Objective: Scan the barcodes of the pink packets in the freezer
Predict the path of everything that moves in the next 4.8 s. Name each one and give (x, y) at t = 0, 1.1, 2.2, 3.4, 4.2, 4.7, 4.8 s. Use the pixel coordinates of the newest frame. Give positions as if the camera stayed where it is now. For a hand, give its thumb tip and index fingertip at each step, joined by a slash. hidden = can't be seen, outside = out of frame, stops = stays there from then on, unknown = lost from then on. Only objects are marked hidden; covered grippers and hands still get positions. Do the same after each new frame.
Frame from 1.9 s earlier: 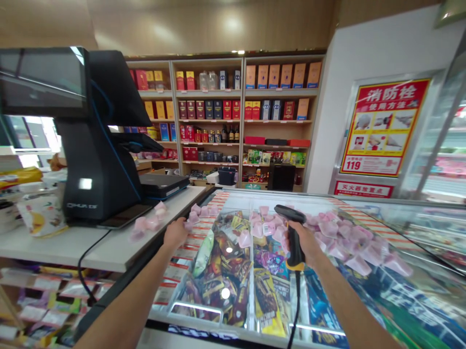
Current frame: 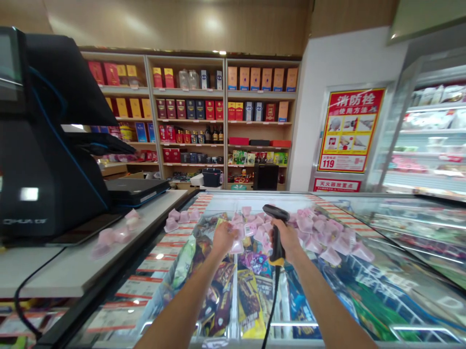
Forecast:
black and yellow barcode scanner: (277, 231) (253, 242) (261, 239) (258, 240) (247, 249) (251, 244) (256, 243)
pink jelly packet: hidden (179, 225) (215, 225) (224, 247) stops
pink jelly packet: hidden hidden hidden hidden (202, 213) (211, 217) (213, 223)
left hand: (234, 229)/(232, 228) (181, 224)/(178, 221) (217, 222)/(215, 219) (203, 213)/(202, 206) (200, 207)/(203, 209) (210, 208)/(211, 209) (214, 213)/(214, 213)
right hand: (273, 220)/(273, 226) (249, 231)/(249, 244) (257, 226)/(254, 237) (253, 228)/(250, 237) (243, 237)/(241, 251) (248, 232)/(246, 246) (253, 228)/(250, 241)

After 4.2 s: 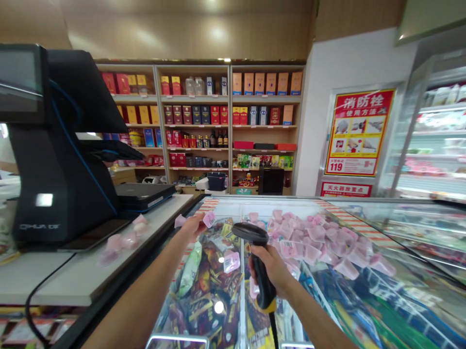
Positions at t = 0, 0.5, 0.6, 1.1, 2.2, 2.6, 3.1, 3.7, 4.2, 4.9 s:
black and yellow barcode scanner: (258, 260) (262, 254) (267, 253) (274, 246) (259, 257) (253, 267) (264, 254) (266, 253) (258, 263) (269, 249)
pink jelly packet: (209, 219) (218, 223) (220, 229) hidden hidden hidden hidden hidden hidden hidden
pink jelly packet: (190, 222) (190, 222) (190, 222) (190, 222) (200, 244) (209, 221) (218, 236) hidden hidden hidden
pink jelly packet: (180, 222) (180, 222) (180, 222) (180, 222) (180, 222) (180, 222) (180, 222) (196, 225) (211, 227) (222, 238)
left hand: (206, 213)/(210, 215) (217, 214)/(217, 214) (221, 220)/(221, 219) (260, 231)/(256, 227) (204, 243)/(203, 238) (204, 211)/(211, 219) (217, 227)/(218, 231) (195, 233)/(190, 226) (211, 232)/(210, 223) (224, 246)/(220, 226)
right hand: (252, 246)/(251, 261) (258, 241)/(256, 256) (263, 237)/(261, 251) (272, 231)/(269, 243) (253, 244)/(250, 254) (249, 252)/(246, 268) (260, 240)/(257, 253) (262, 238)/(258, 249) (254, 246)/(249, 257) (268, 234)/(262, 240)

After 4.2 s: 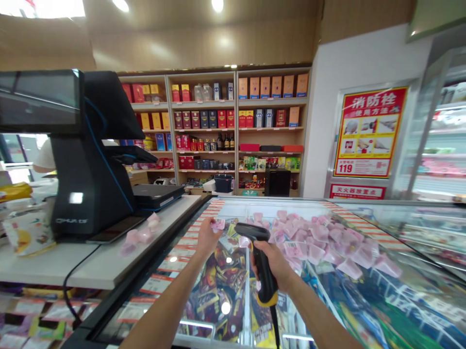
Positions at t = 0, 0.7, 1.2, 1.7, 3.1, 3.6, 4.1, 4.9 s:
black and yellow barcode scanner: (260, 257) (271, 245) (272, 243) (214, 251) (150, 300) (152, 298) (129, 302) (159, 290)
pink jelly packet: (218, 225) (228, 236) hidden hidden hidden hidden hidden hidden
pink jelly packet: hidden hidden hidden hidden (231, 235) (219, 235) (193, 240) (193, 240)
left hand: (218, 230)/(216, 221) (230, 243)/(226, 224) (254, 248)/(244, 228) (215, 235)/(223, 241) (162, 292)/(161, 303) (167, 288)/(166, 305) (148, 287)/(142, 309) (172, 280)/(172, 296)
right hand: (256, 241)/(252, 251) (270, 231)/(265, 237) (270, 231)/(265, 236) (219, 231)/(215, 241) (247, 225)/(243, 222) (237, 225)/(236, 222) unknown

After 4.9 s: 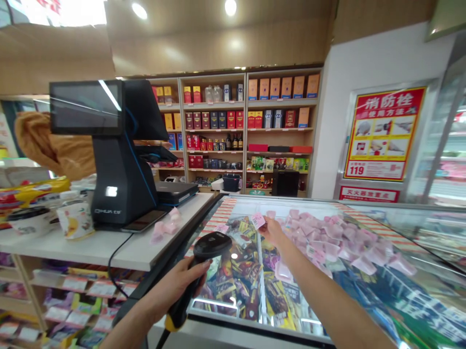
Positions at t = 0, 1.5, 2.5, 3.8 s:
black and yellow barcode scanner: (198, 269) (166, 278) (199, 271) (201, 273)
pink jelly packet: (258, 221) (230, 234) hidden hidden
pink jelly packet: hidden hidden (245, 225) (223, 231)
left hand: (208, 262)/(208, 276) (182, 265)/(178, 280) (210, 264)/(206, 277) (215, 265)/(209, 281)
right hand: (263, 218)/(261, 219) (230, 230)/(231, 228) (251, 233)/(248, 221) (265, 220)/(265, 218)

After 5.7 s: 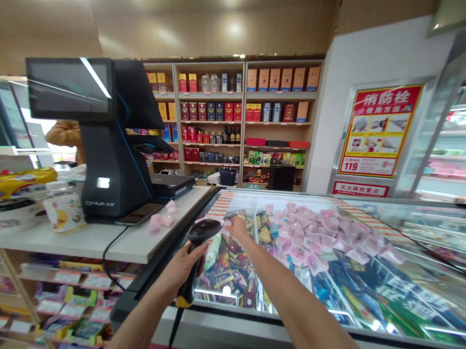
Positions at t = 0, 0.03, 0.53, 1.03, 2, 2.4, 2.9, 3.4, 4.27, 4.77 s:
black and yellow barcode scanner: (196, 252) (197, 252) (221, 258) (222, 256) (227, 253) (212, 246) (197, 245) (222, 249) (222, 252) (216, 240)
pink jelly packet: hidden hidden hidden (279, 244) (268, 209) (260, 213) (227, 225) hidden hidden hidden
pink jelly packet: hidden hidden hidden hidden hidden hidden hidden hidden (262, 219) (241, 221)
left hand: (209, 242)/(206, 256) (210, 242)/(206, 257) (234, 249)/(230, 267) (234, 248)/(230, 267) (237, 244)/(233, 259) (224, 236)/(221, 251) (210, 235)/(206, 248) (234, 241)/(229, 258) (234, 245)/(229, 264) (228, 230)/(223, 242)
right hand: (225, 228)/(225, 224) (225, 228)/(225, 223) (277, 252)/(272, 233) (276, 247)/(277, 236) (273, 207)/(271, 207) (265, 209)/(261, 208) (231, 224)/(229, 218) (275, 235)/(276, 232) (266, 214)/(266, 213) (244, 223)/(243, 218)

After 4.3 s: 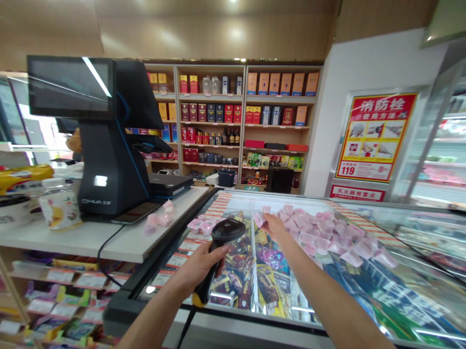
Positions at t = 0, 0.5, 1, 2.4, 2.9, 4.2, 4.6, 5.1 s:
black and yellow barcode scanner: (217, 252) (212, 240) (235, 241) (231, 257) (221, 254) (217, 255) (220, 256) (217, 253)
pink jelly packet: (258, 220) (238, 223) hidden hidden hidden hidden hidden hidden
pink jelly packet: hidden hidden hidden (264, 227) (255, 226) hidden hidden hidden
pink jelly packet: hidden hidden hidden hidden hidden (254, 233) (261, 221) (254, 223)
left hand: (230, 245)/(224, 264) (225, 230)/(219, 242) (245, 230)/(241, 244) (245, 252)/(239, 267) (235, 248)/(229, 260) (229, 251)/(225, 262) (234, 254)/(229, 265) (230, 250)/(225, 263)
right hand: (263, 215)/(262, 215) (241, 224)/(240, 220) unknown

